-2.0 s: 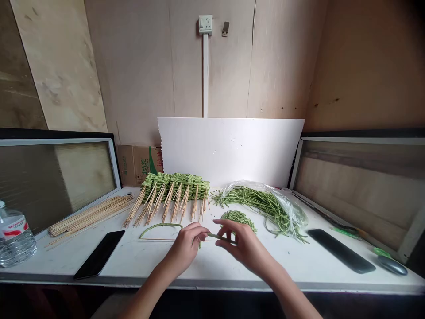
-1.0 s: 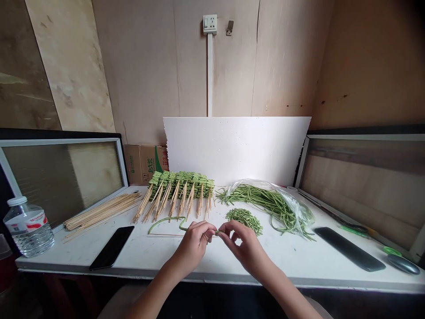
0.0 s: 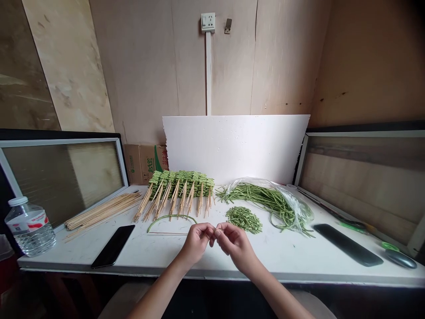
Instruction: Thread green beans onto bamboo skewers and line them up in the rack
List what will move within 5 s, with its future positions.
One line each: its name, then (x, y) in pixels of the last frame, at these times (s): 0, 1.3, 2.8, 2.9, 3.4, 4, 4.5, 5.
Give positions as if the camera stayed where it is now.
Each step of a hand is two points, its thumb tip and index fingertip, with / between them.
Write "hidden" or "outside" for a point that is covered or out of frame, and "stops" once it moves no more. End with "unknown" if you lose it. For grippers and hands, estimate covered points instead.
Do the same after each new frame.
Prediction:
left hand: (216, 226)/(214, 241) (218, 226)/(217, 240) (216, 224)/(220, 228) (217, 225)/(220, 231) (215, 227)/(221, 234) (220, 231)/(222, 238) (220, 233)/(222, 241) (221, 233)/(221, 242)
right hand: (217, 230)/(215, 236) (218, 228)/(216, 235) (250, 209)/(252, 212) (250, 210)/(252, 214) (243, 205)/(246, 212) (215, 238)/(215, 233) stops

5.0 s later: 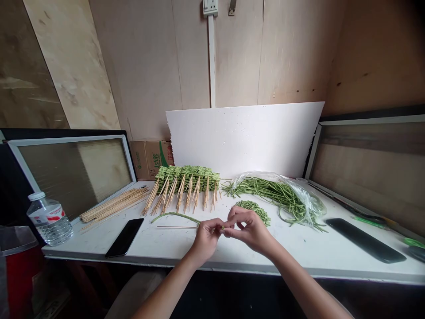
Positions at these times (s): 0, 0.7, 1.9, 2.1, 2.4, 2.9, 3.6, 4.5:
long green bean: (190, 218) (190, 218) (190, 218) (190, 219) (190, 218) (189, 218) (195, 204) (194, 215)
left hand: (228, 227)/(228, 236) (228, 222)/(229, 235) (227, 220)/(230, 233) (228, 221)/(229, 233) (227, 220)/(230, 232) (222, 213)/(223, 213) (228, 197)/(231, 201) (232, 195)/(235, 199)
right hand: (222, 232)/(222, 230) (224, 227)/(224, 227) (221, 228)/(221, 222) (221, 228)/(221, 223) (222, 227)/(221, 223) (234, 210)/(233, 209) (274, 219)/(266, 223) (271, 223)/(265, 227)

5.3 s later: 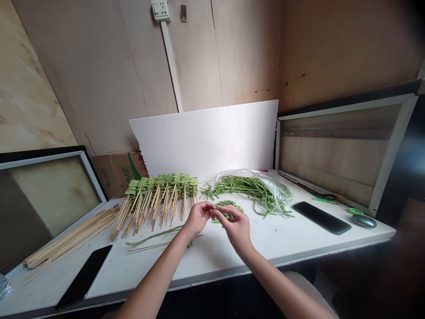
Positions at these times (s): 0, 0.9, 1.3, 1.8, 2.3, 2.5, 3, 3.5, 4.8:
long green bean: (173, 229) (174, 228) (174, 229) (174, 230) (174, 231) (174, 231) (171, 231) (170, 232) (173, 220)
left hand: (218, 210)/(216, 210) (219, 211)/(218, 214) (219, 212)/(219, 216) (220, 213)/(219, 216) (221, 214)/(220, 217) (220, 214)/(219, 217) (217, 217)/(216, 219) (215, 216)/(216, 220) (212, 208)/(218, 211)
right hand: (216, 212)/(216, 209) (218, 213)/(217, 211) (218, 213)/(216, 212) (218, 213)/(217, 213) (219, 212)/(218, 213) (218, 214)/(217, 212) (213, 219)/(213, 217) (214, 217)/(214, 215) (223, 268)/(222, 275)

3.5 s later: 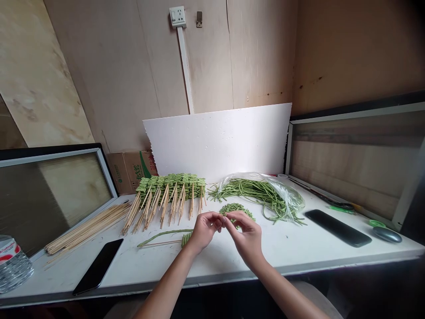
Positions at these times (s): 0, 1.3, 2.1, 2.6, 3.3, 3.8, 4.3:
long green bean: (181, 230) (181, 220) (179, 219) (184, 222) (184, 224) (185, 227) (186, 228)
left hand: (226, 218)/(226, 222) (221, 210)/(226, 214) (219, 213)/(224, 217) (224, 212)/(229, 216) (223, 211)/(226, 212) (227, 215)/(226, 215) (230, 219)/(228, 218)
right hand: (225, 219)/(224, 217) (232, 271)/(231, 278) (232, 269)/(231, 278) (232, 270)/(231, 278) (232, 235)/(231, 228) (233, 212)/(231, 211) (235, 212)/(233, 215)

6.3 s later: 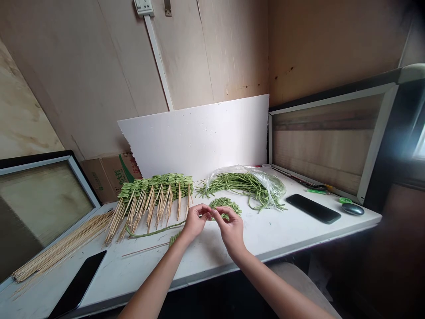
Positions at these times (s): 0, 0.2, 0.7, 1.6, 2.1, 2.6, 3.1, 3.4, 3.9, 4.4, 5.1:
long green bean: (170, 227) (170, 227) (166, 228) (164, 230) stops
left hand: (214, 212)/(212, 212) (213, 211)/(211, 212) (209, 213)/(207, 214) (207, 215)/(205, 216) (207, 216)/(205, 216) (207, 216)/(205, 217) (207, 217)/(205, 217) (206, 218)/(204, 217) (205, 218)/(204, 218) (204, 219)/(205, 218) (203, 215)/(205, 215)
right hand: (215, 211)/(214, 211) (214, 211)/(214, 211) (210, 215)/(209, 214) (207, 217)/(206, 218) (207, 217)/(206, 218) (208, 217)/(207, 216) (206, 220)/(206, 216) (205, 221)/(205, 217) (204, 222)/(204, 219) (204, 223)/(204, 221) (208, 214)/(208, 213)

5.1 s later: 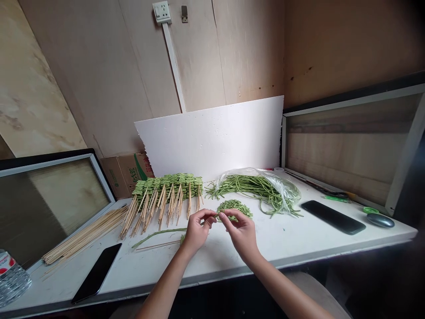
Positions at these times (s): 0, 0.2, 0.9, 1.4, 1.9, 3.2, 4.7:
long green bean: (177, 229) (176, 232) (176, 231) (177, 231) (173, 232) (171, 232) (150, 247)
left hand: (216, 216)/(218, 216) (219, 217)/(221, 214) (218, 215)/(222, 217) (220, 214)/(223, 218) (216, 212)/(217, 219) (208, 209)/(213, 207) (186, 229)/(193, 227)
right hand: (222, 215)/(221, 215) (224, 213)/(224, 212) (220, 212)/(219, 222) (220, 209)/(219, 219) (236, 193)/(234, 198) unknown

